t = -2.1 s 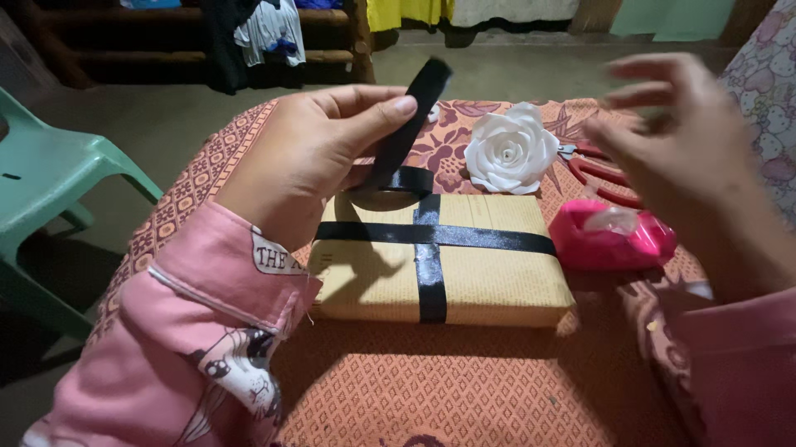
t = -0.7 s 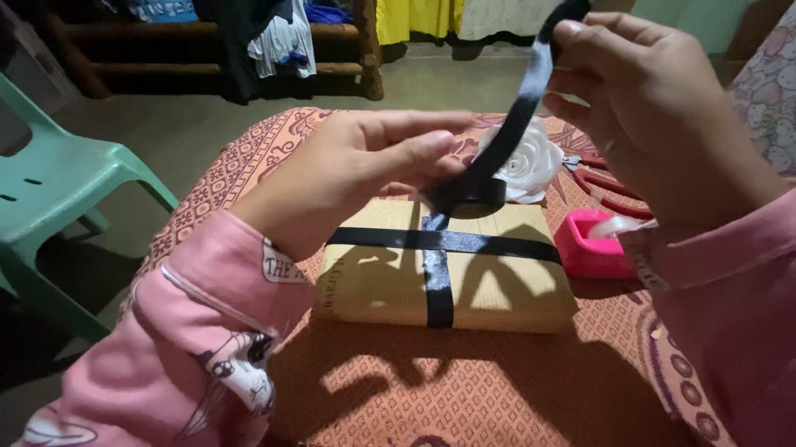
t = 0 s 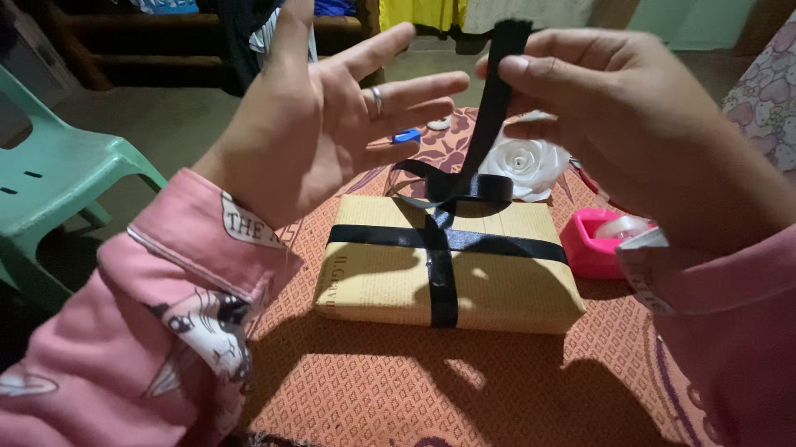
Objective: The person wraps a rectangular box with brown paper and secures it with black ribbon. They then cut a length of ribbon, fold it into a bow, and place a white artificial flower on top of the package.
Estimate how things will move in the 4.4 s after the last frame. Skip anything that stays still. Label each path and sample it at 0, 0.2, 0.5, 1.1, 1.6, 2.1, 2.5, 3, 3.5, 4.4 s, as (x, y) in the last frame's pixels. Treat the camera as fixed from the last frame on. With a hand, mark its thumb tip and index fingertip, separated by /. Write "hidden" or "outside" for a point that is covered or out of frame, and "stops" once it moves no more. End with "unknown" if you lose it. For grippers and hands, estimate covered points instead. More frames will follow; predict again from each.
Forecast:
length of black ribbon: (495, 99) (497, 111) (468, 154) (474, 155) (452, 72) (388, 89) (412, 98) (474, 59) (489, 113) (458, 150)
left hand: outside/(412, 30) outside/(439, 68) (409, 63)/(462, 162) (456, 162)/(473, 167) outside/(403, 8) (317, 5)/(316, 19) outside (444, 79)/(475, 101) (430, 74)/(476, 122) (439, 89)/(474, 76)
right hand: (525, 63)/(495, 64) (508, 83)/(480, 91) (488, 150)/(444, 102) (481, 131)/(453, 112) (452, 102)/(422, 102) (429, 167)/(409, 176) (470, 185)/(447, 193) (482, 69)/outside (479, 83)/(459, 65) (449, 126)/(437, 116)

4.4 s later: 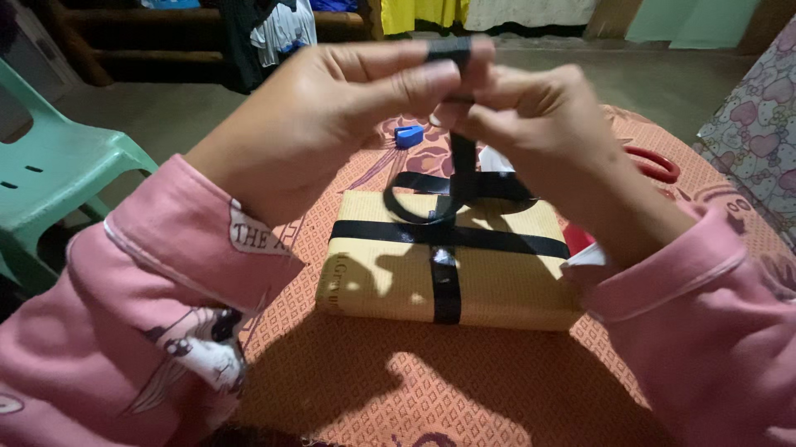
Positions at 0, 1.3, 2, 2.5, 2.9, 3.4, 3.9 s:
length of black ribbon: (460, 143) (470, 81) (405, 33) (393, 117) (449, 173) (472, 108) (459, 151)
left hand: (442, 78)/(477, 65) (425, 190)/(443, 175) outside/(396, 20) (340, 46)/(357, 50) (397, 122)/(380, 131) (421, 191)/(408, 152) (466, 267)/(491, 197)
right hand: (450, 119)/(438, 108) outside/(570, 1) (394, 62)/(366, 41) (425, 159)/(412, 173) (511, 207)/(493, 223) (577, 56)/(534, 67) (525, 26)/(510, 49)

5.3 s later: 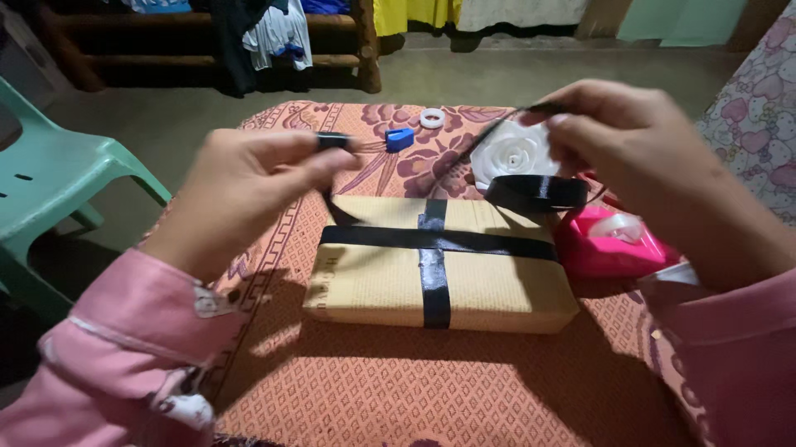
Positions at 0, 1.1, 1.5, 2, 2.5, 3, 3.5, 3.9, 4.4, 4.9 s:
black ribbon spool: (537, 194) (540, 146) (556, 87) (651, 40) (714, 34) (675, 78) (583, 75) (470, 82) (411, 76) (360, 32)
length of black ribbon: (404, 217) (219, 190) (219, 190) (219, 190) (496, 157) (273, 191) (217, 171) stops
left hand: (336, 170)/(345, 155) (238, 72)/(222, 69) (488, 147)/(524, 135) (596, 146)/(610, 152) (532, 126)/(530, 157) (316, 111)/(326, 133) (379, 102)/(372, 81) (448, 49)/(465, 80) (398, 56)/(403, 42) (367, 25)/outside
right hand: (558, 130)/(534, 129) (577, 139)/(572, 121) (593, 44)/(569, 71) (693, 19)/(651, 27) (728, 36)/(683, 37) (674, 87)/(671, 85) (592, 44)/(567, 41) (486, 74)/(469, 96) (579, 121)/(574, 126) (607, 200)/(610, 149)

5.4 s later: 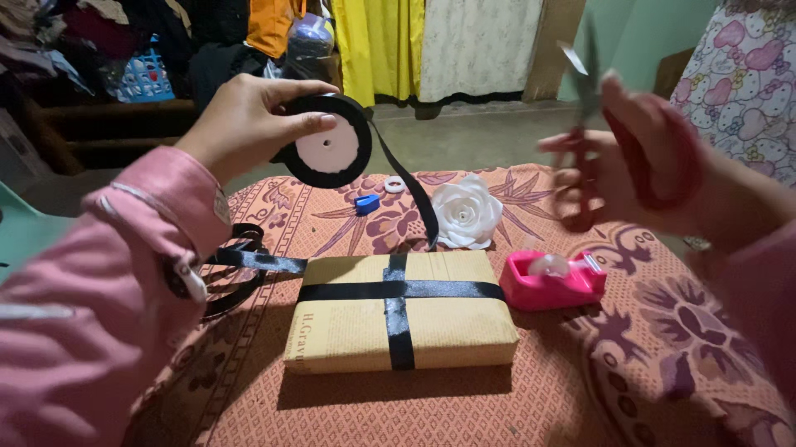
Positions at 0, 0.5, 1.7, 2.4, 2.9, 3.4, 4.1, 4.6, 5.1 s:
black ribbon spool: (326, 142) (323, 178) (355, 302) (356, 315) stops
red-handled scissors: (603, 143) (465, 275) (444, 292) (445, 287) (420, 283) (422, 282) (424, 290) (419, 289) (433, 278)
left hand: (331, 125)/(330, 93) (324, 163)/(314, 115) (352, 287)/(339, 295) (371, 191)/(397, 180) (386, 206)/(405, 219) (393, 216)/(405, 228) (372, 205)/(387, 216) (399, 234)/(410, 263) (403, 208)/(415, 243)
right hand: (592, 124)/(544, 177) (490, 193)/(416, 279) (455, 247)/(405, 307) (468, 237)/(403, 307) (455, 231)/(386, 290) (453, 234)/(409, 311) (477, 210)/(384, 306) (477, 213)/(390, 310) (479, 216)/(396, 308)

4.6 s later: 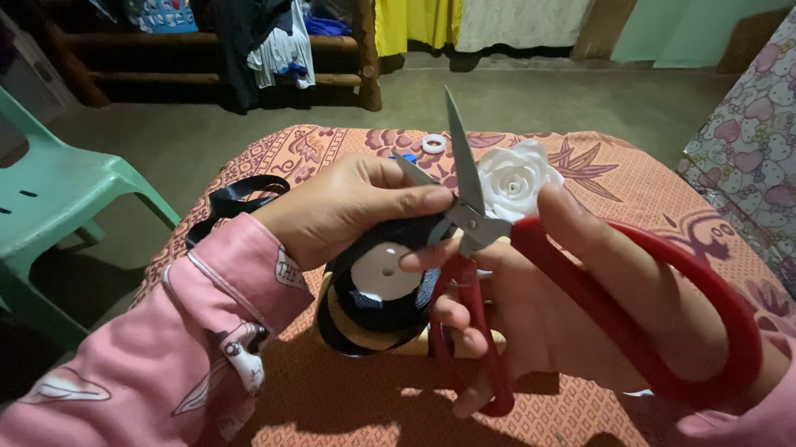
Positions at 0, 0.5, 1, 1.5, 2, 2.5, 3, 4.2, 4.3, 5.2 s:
red-handled scissors: (520, 263) (534, 249) (543, 246) (548, 253) (547, 257) (551, 241) (540, 257) (646, 194) (635, 198) (654, 216)
left hand: (447, 194)/(453, 227) (457, 164)/(464, 206) (453, 154)/(467, 176) (466, 176)/(469, 220) (472, 190)/(470, 213) (457, 146)/(473, 196) (469, 178)/(482, 206) (376, 142)/(377, 115) (346, 146)/(344, 126) (350, 232)/(333, 235)
right hand: (549, 176)/(432, 277) (550, 180)/(438, 276) (550, 180)/(446, 275) (536, 186)/(442, 279) (552, 173)/(456, 269) (538, 188)/(454, 281) (572, 174)/(486, 274) (635, 209)/(660, 174) (628, 214)/(649, 184) (379, 321)/(405, 212)

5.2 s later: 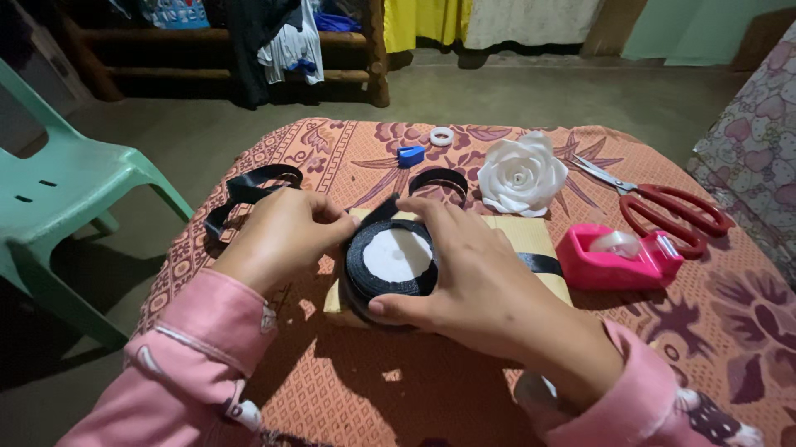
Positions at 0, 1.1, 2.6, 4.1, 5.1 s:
black ribbon spool: (393, 261) (439, 269) (432, 264) (446, 273) (499, 240)
left hand: (355, 223)/(338, 226) (373, 167)/(362, 174) (475, 300)/(415, 210) (474, 305)/(434, 242) (454, 167)/(475, 171)
right hand: (380, 308)/(408, 203) (436, 273)/(458, 171) (421, 204)/(409, 186) (489, 273)/(487, 232) (548, 218)/(576, 147)

